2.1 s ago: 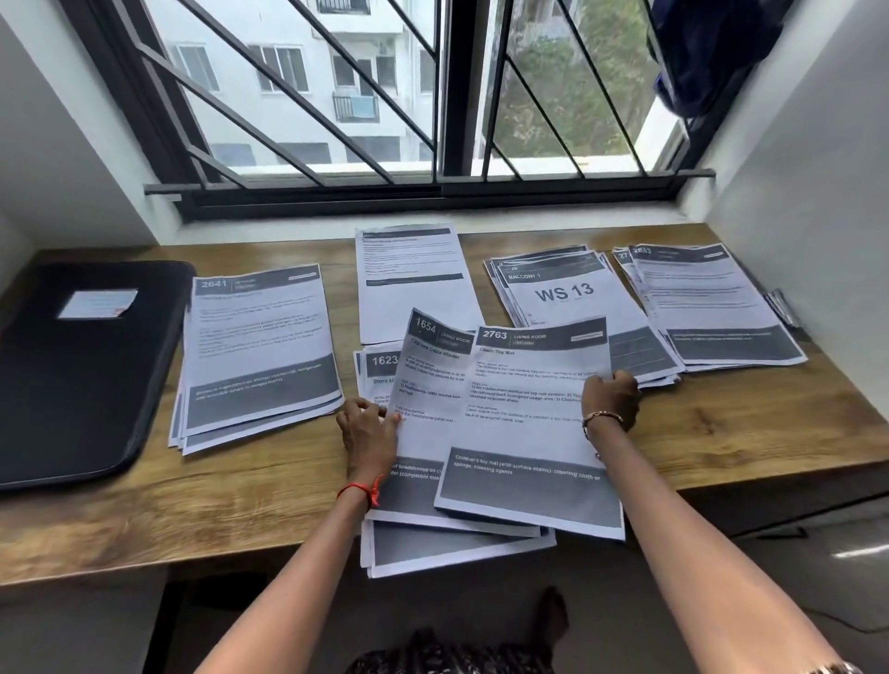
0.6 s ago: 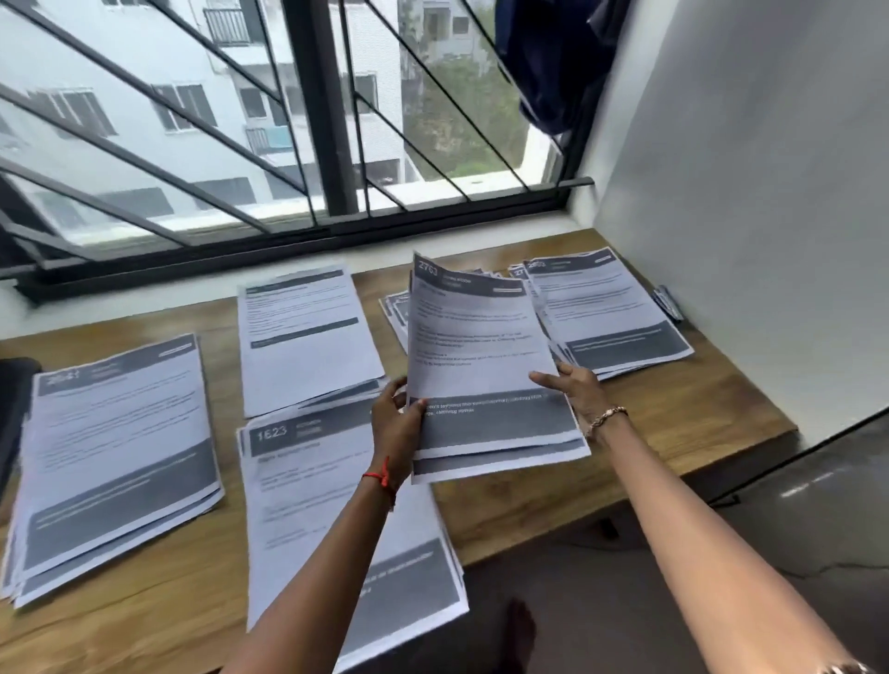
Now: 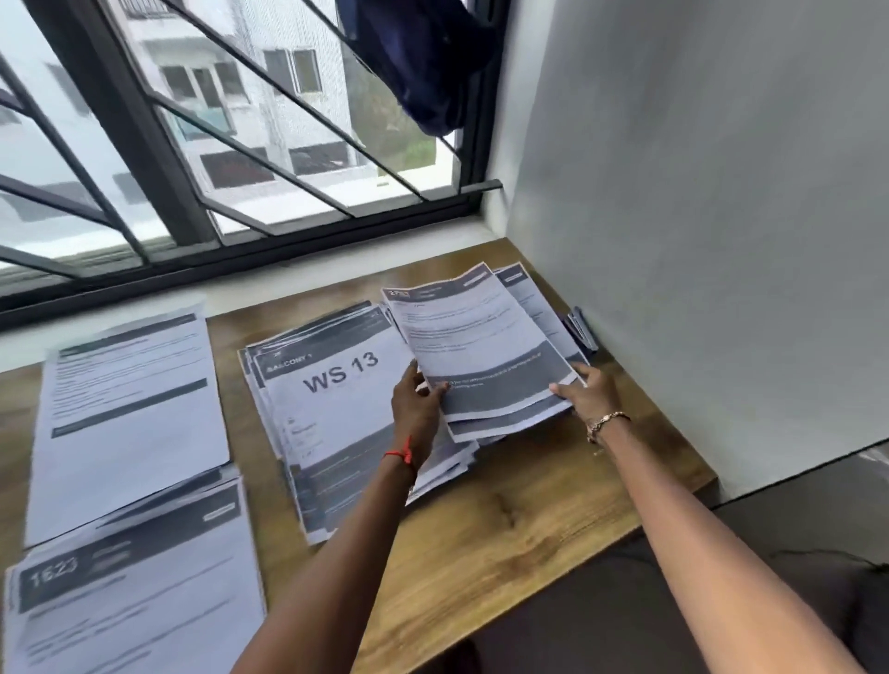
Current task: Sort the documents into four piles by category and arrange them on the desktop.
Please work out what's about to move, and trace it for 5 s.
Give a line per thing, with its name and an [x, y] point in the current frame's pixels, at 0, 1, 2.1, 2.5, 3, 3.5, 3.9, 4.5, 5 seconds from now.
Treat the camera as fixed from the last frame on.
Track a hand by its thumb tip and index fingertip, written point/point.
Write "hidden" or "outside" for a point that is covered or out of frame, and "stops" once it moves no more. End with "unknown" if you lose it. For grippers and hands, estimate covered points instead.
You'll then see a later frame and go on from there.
printed sheets headed 2763: [479, 350] [494, 339] stops
printed sheet 1623: [139, 618] [139, 618] [236, 596] [195, 519] [8, 557] outside outside stops
printed sheet 2658: hidden hidden hidden outside outside outside outside outside [239, 664]
left hand: [444, 386]/[432, 355] [316, 451]/[302, 414] [50, 664]/[7, 667] [2, 645]/outside outside outside outside [74, 664]/[17, 623] [77, 659]/[19, 652]
right hand: [552, 393]/[554, 375] [395, 406]/[392, 404] [227, 535]/[231, 529] [183, 466]/[205, 454] [11, 660]/[31, 609] outside [162, 554]/[179, 526] [286, 551]/[285, 536] [325, 544]/[330, 537]

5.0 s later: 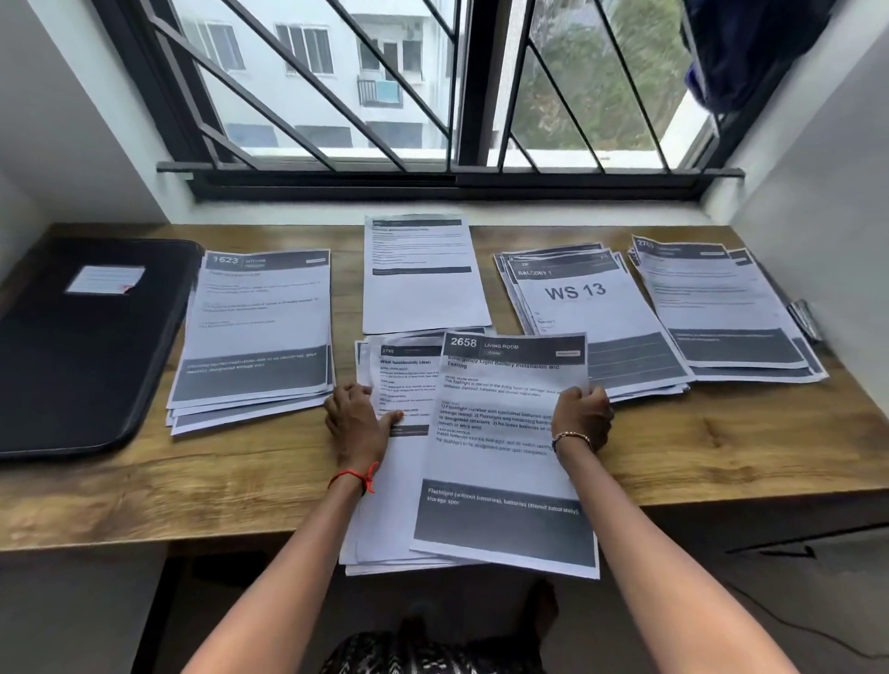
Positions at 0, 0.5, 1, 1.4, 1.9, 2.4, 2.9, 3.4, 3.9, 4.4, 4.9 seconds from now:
printed sheet 2658: [510, 447] [533, 410] [623, 340] [731, 311] stops
thin-banded printed sheets: [393, 456] [393, 456] [393, 456] [393, 456] [393, 456] [393, 456] [393, 456] [455, 447] [485, 445] [466, 450] [452, 464]
left hand: [396, 409]/[363, 391] [466, 378]/[465, 369] [568, 328]/[583, 316] [687, 336]/[674, 298] [680, 331]/[672, 316] [477, 356]/[483, 345] [395, 427]/[367, 405] [396, 420]/[373, 407] [406, 419]/[371, 400] [402, 409]/[375, 393] [414, 392]/[376, 363]
right hand: [579, 396]/[574, 397] [602, 371]/[603, 380] [670, 366]/[668, 354] [780, 348]/[792, 329] [756, 289]/[762, 274] [516, 340]/[519, 342] [446, 421]/[488, 379] [520, 409]/[520, 405] [568, 394]/[560, 399] [542, 416]/[541, 398] [489, 419]/[520, 413]

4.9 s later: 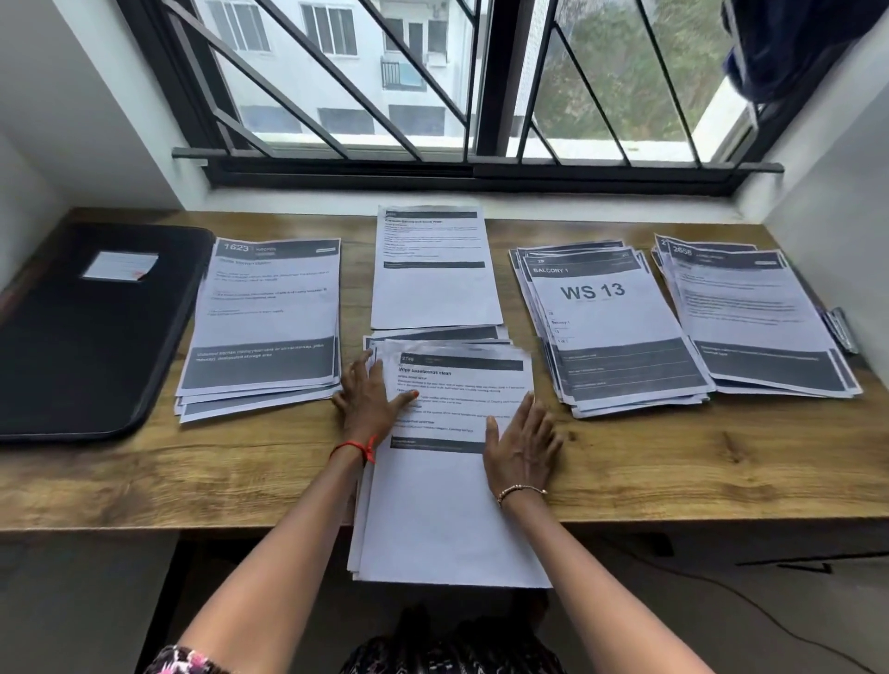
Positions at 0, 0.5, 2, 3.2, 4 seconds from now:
left hand: [415, 388]/[380, 357] [404, 386]/[390, 363] [402, 414]/[412, 386] [400, 432]/[425, 361] [403, 421]/[426, 365]
right hand: [490, 420]/[523, 414] [491, 422]/[521, 413] [492, 421]/[519, 391] stops

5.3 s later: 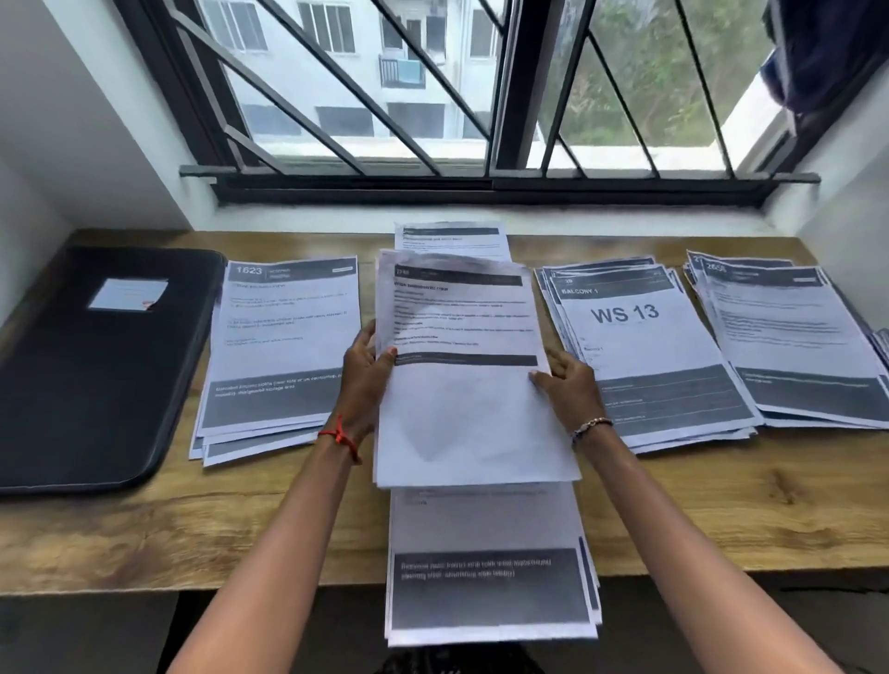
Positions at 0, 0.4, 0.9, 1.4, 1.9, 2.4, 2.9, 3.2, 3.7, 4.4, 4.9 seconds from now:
thin-banded printed sheets: [469, 364] [465, 297] [458, 284] stops
printed sheet 85: [486, 535] [486, 535] [486, 535] [486, 535] [488, 493] [507, 457] [538, 383] [463, 376] [337, 343] [289, 346] [289, 346]
printed sheets headed 2933: hidden hidden hidden hidden hidden [481, 529] [481, 529] [481, 529] [481, 529] [481, 529] [489, 500]
left hand: [398, 352]/[393, 323] [403, 307]/[401, 280] [409, 327]/[396, 297] [428, 444]/[407, 393] [423, 470]/[394, 428] [422, 467]/[396, 434] [427, 423]/[412, 407] [377, 388]/[402, 396] [268, 406]/[261, 377] [333, 394]/[318, 375] [412, 452]/[395, 441]
right hand: [536, 378]/[542, 353] [522, 301]/[526, 278] [499, 310]/[503, 304] [500, 437]/[504, 408] [508, 445]/[548, 398] [545, 378]/[542, 389] [599, 329]/[599, 322] [524, 321]/[519, 337] [389, 357]/[402, 342] [419, 354]/[416, 356] [518, 460]/[568, 414]

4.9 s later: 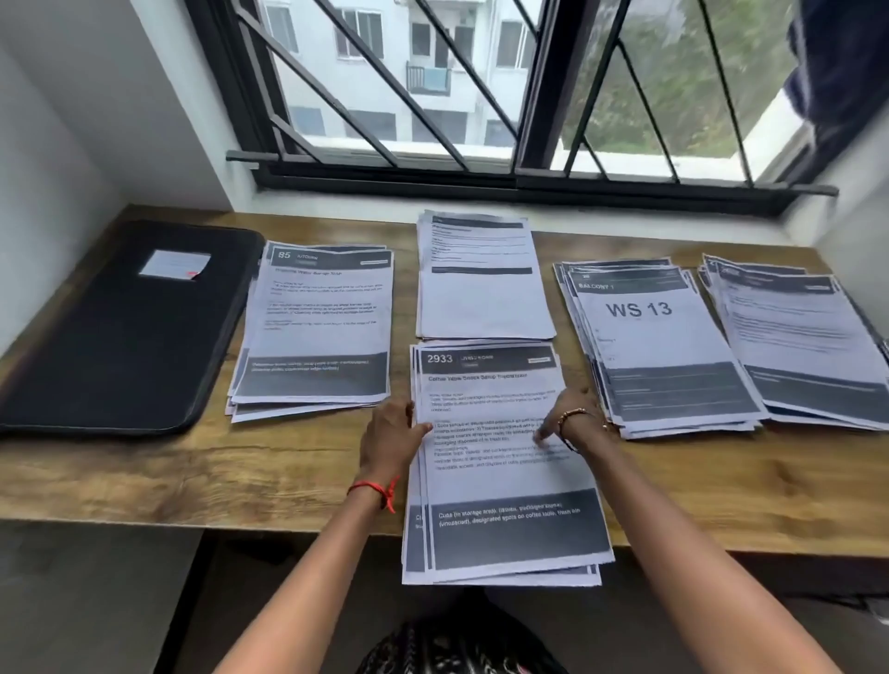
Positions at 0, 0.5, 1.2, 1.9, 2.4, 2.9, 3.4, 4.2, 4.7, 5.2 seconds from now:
printed sheets headed 2933: [507, 456] [541, 458] [551, 478] [530, 472] [530, 436] [634, 365] [792, 330] [799, 339] stops
printed sheet 34: hidden hidden hidden [445, 467] [445, 467] [445, 467] [445, 467] [445, 467] [445, 467] [491, 469]
left hand: [431, 424]/[415, 413] [423, 446]/[416, 426] [431, 439]/[415, 431] [481, 445]/[470, 401] [469, 410]/[473, 385] [568, 345]/[569, 325] [751, 364]/[730, 316] [691, 338]/[703, 316] [473, 399]/[474, 377] [435, 429]/[420, 417]
right hand: [531, 439]/[581, 400] [606, 414]/[614, 407] [618, 433]/[611, 438] [583, 433]/[581, 423] [573, 407]/[580, 396] [704, 410]/[691, 384] [858, 388]/[855, 369] [770, 305]/[766, 298] [545, 367]/[557, 358] [549, 428]/[569, 405]

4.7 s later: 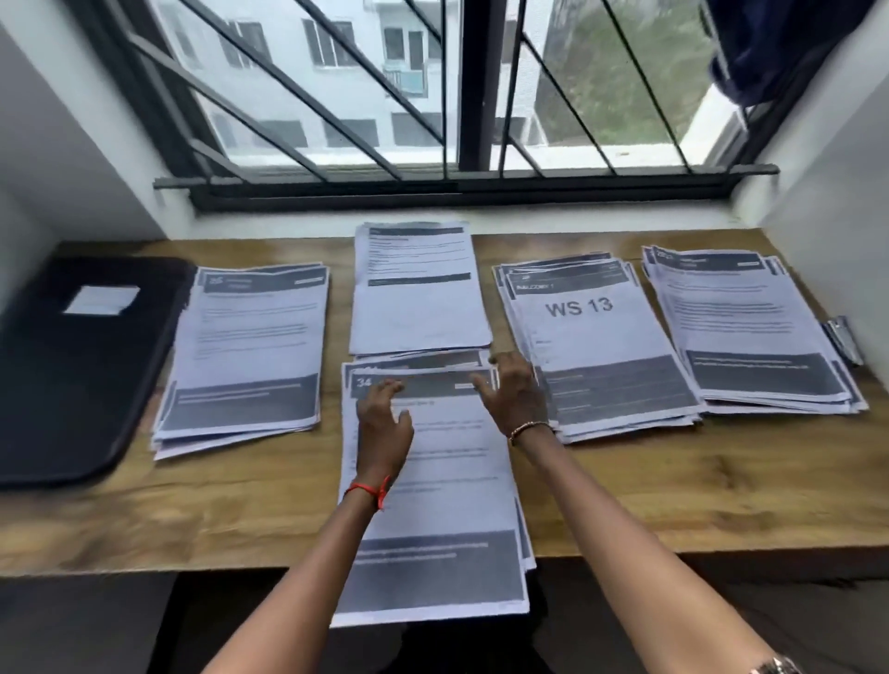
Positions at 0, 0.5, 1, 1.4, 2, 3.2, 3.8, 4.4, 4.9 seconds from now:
printed sheet 34: [431, 486] [429, 489] [445, 487] [458, 481] [458, 486] [280, 371] [250, 357] [240, 365] [240, 365]
printed sheet 2754: hidden hidden [369, 406] [369, 406] [369, 406] [434, 481] [480, 472] [707, 368] [739, 332]
left hand: [401, 415]/[403, 392] [364, 449]/[350, 437] [372, 441]/[365, 436] [392, 453]/[380, 416] [382, 458]/[391, 423] [242, 338]/[169, 302] [286, 399]/[292, 364] [356, 361]/[339, 352] [388, 357]/[369, 347]
right hand: [472, 377]/[488, 365] [484, 438]/[504, 413] [509, 426]/[506, 421] [511, 430]/[510, 422] [506, 429]/[512, 412] [504, 419]/[506, 405] [558, 402]/[555, 382] [777, 321]/[768, 305] [808, 289]/[803, 278]

